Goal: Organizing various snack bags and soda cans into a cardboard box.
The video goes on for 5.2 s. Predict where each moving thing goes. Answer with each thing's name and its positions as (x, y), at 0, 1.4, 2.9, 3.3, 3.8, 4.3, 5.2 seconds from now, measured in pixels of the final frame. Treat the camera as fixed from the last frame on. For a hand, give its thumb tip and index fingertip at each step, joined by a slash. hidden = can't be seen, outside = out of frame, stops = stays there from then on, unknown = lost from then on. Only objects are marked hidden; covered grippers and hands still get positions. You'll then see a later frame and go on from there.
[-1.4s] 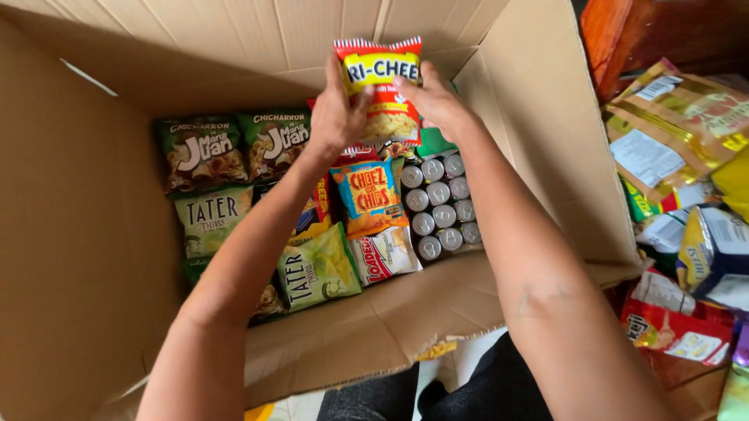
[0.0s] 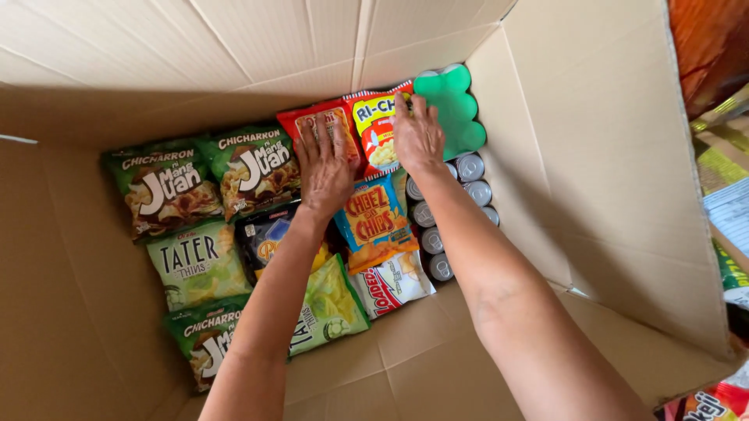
red and yellow Ri-Chee snack bag: (382, 129) (505, 227) stops
left hand: (357, 160)/(335, 119) outside outside outside outside outside outside
right hand: (394, 119)/(400, 92) outside outside outside outside outside outside

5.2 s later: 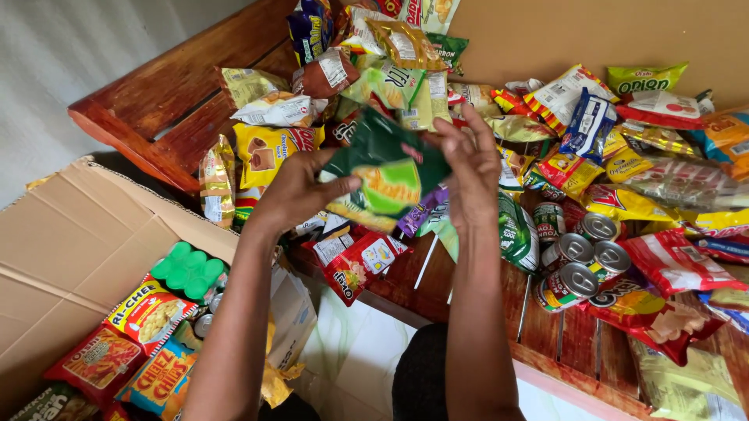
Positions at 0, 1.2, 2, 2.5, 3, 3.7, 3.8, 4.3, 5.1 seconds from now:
green Piattos sour cream chip bag: (384, 173) (388, 168) (368, 160) (361, 131) (378, 154) (370, 171) (347, 143) (403, 121) (392, 145)
left hand: (362, 185)/(361, 162) (332, 165)/(339, 182) (305, 164)/(323, 186) (304, 168)/(323, 182) (349, 177)/(343, 149) (353, 163)/(351, 150) (347, 149)/(339, 137) (336, 121)/(327, 94) (354, 136)/(345, 108)
right hand: (447, 142)/(457, 117) (447, 136)/(445, 162) (466, 130)/(447, 141) (400, 144)/(385, 134) (417, 151)/(411, 138) (421, 135)/(422, 127) (411, 140)/(430, 117) (443, 140)/(428, 121) (425, 137)/(425, 128)

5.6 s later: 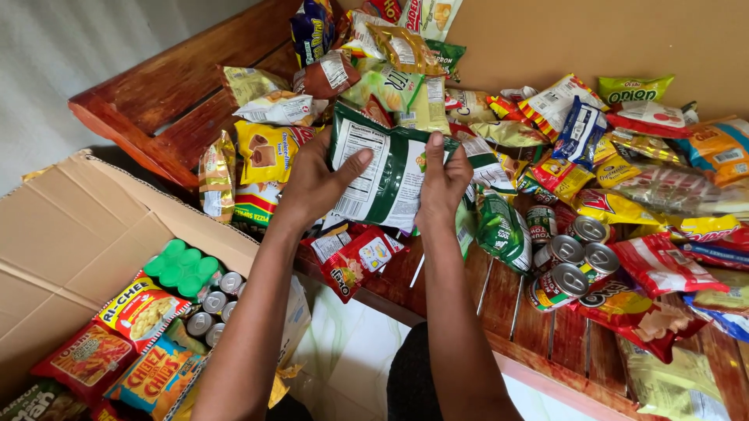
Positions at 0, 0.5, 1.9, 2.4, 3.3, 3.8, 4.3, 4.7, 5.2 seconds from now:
green Piattos sour cream chip bag: (389, 170) (376, 173) (402, 143) (388, 136) (379, 152) (382, 156) (376, 183) stops
left hand: (373, 155)/(365, 138) (358, 152)/(353, 142) (366, 135)/(369, 129) (364, 141)/(356, 116) (347, 166)/(337, 151) (350, 198)/(348, 210) (341, 213)/(347, 211) (323, 191)/(328, 207) (312, 189)/(319, 207)
right hand: (438, 136)/(428, 142) (465, 133)/(424, 136) (428, 145)/(426, 133) (425, 142)/(413, 136) (434, 146)/(435, 144) (436, 143)/(439, 139) (444, 146)/(443, 134) (419, 143)/(417, 151) (429, 140)/(421, 155)

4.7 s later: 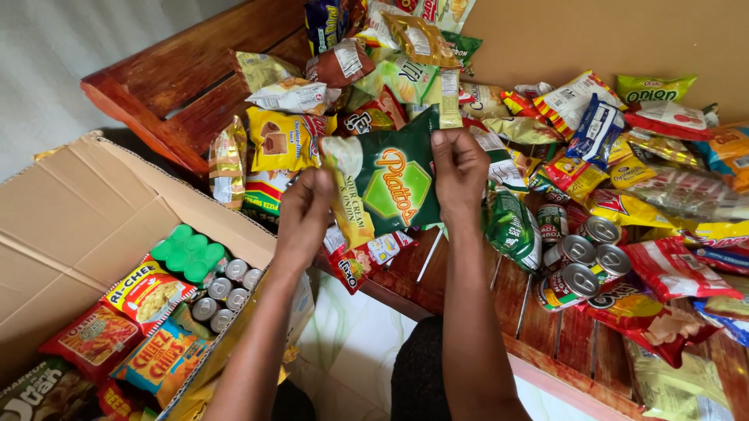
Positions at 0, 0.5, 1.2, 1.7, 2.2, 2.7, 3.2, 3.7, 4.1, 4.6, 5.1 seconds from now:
green Piattos sour cream chip bag: (385, 179) (385, 173) (387, 180) (380, 206) (384, 139) (329, 144) (336, 161) (357, 156) (364, 136) (262, 121) outside
left hand: (334, 181)/(338, 196) (324, 178)/(330, 196) (335, 222)/(324, 227) (380, 216)/(373, 142) (371, 136)/(362, 112) (310, 144)/(316, 136) (318, 158)/(310, 144) (353, 150)/(344, 134) (345, 145)/(333, 126) (228, 114)/(163, 64) outside
right hand: (434, 135)/(431, 144) (444, 132)/(435, 147) (448, 131)/(439, 145) (413, 147)/(413, 154) (408, 137)/(414, 117) (374, 152)/(382, 110) (371, 157)/(377, 116) (396, 151)/(397, 134) (399, 149)/(417, 119) (299, 133)/(333, 81) (56, 184)/(46, 125)

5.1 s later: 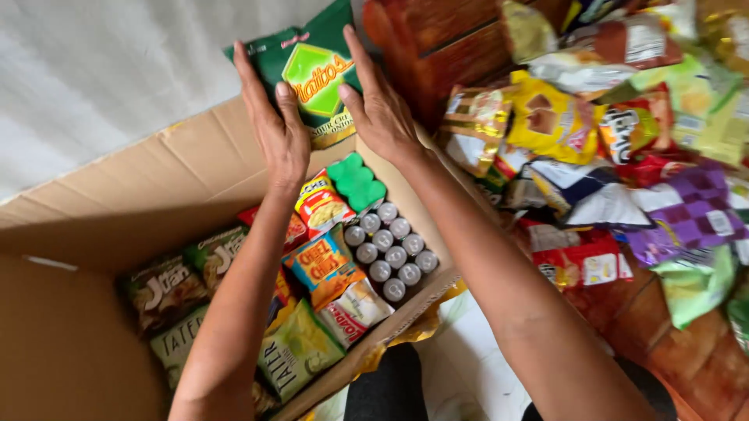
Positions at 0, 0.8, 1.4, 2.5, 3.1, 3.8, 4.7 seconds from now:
green Piattos sour cream chip bag: (304, 77) (268, 205) (250, 273) hidden hidden hidden hidden
left hand: (285, 79)/(239, 48) (250, 210)/(220, 190) (240, 278)/(222, 258) (355, 141)/(339, 99) (718, 225)/outside (718, 247)/(742, 196) outside
right hand: (343, 86)/(359, 29) (290, 204)/(279, 159) (273, 264)/(253, 212) (346, 97)/(354, 54) outside outside outside

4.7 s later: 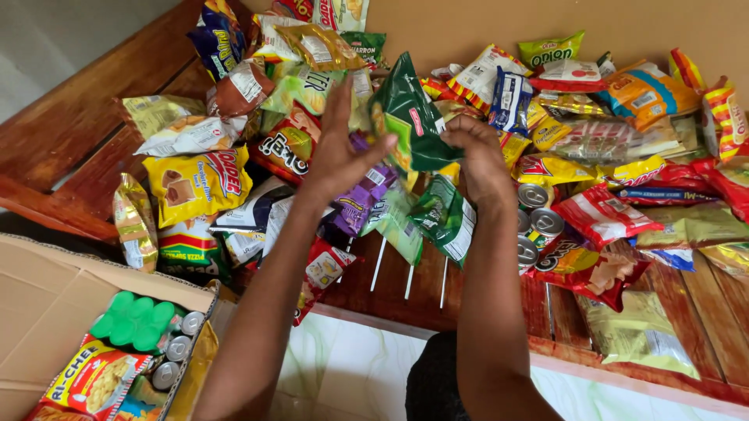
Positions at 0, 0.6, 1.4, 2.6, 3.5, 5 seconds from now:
second green Piattos sour cream chip bag: (410, 123) (385, 163) (384, 166) (372, 172) (353, 147) (363, 220)
left hand: (396, 142)/(351, 81) (375, 129)/(375, 126) (353, 125)/(356, 123) (340, 122)/(345, 108) (291, 118)/(301, 109) (358, 178)/(360, 176)
right hand: (445, 133)/(444, 135) (420, 131)/(418, 123) (449, 121)/(431, 127) (426, 124)/(412, 127) (408, 133)/(400, 132) (395, 148)/(398, 145)

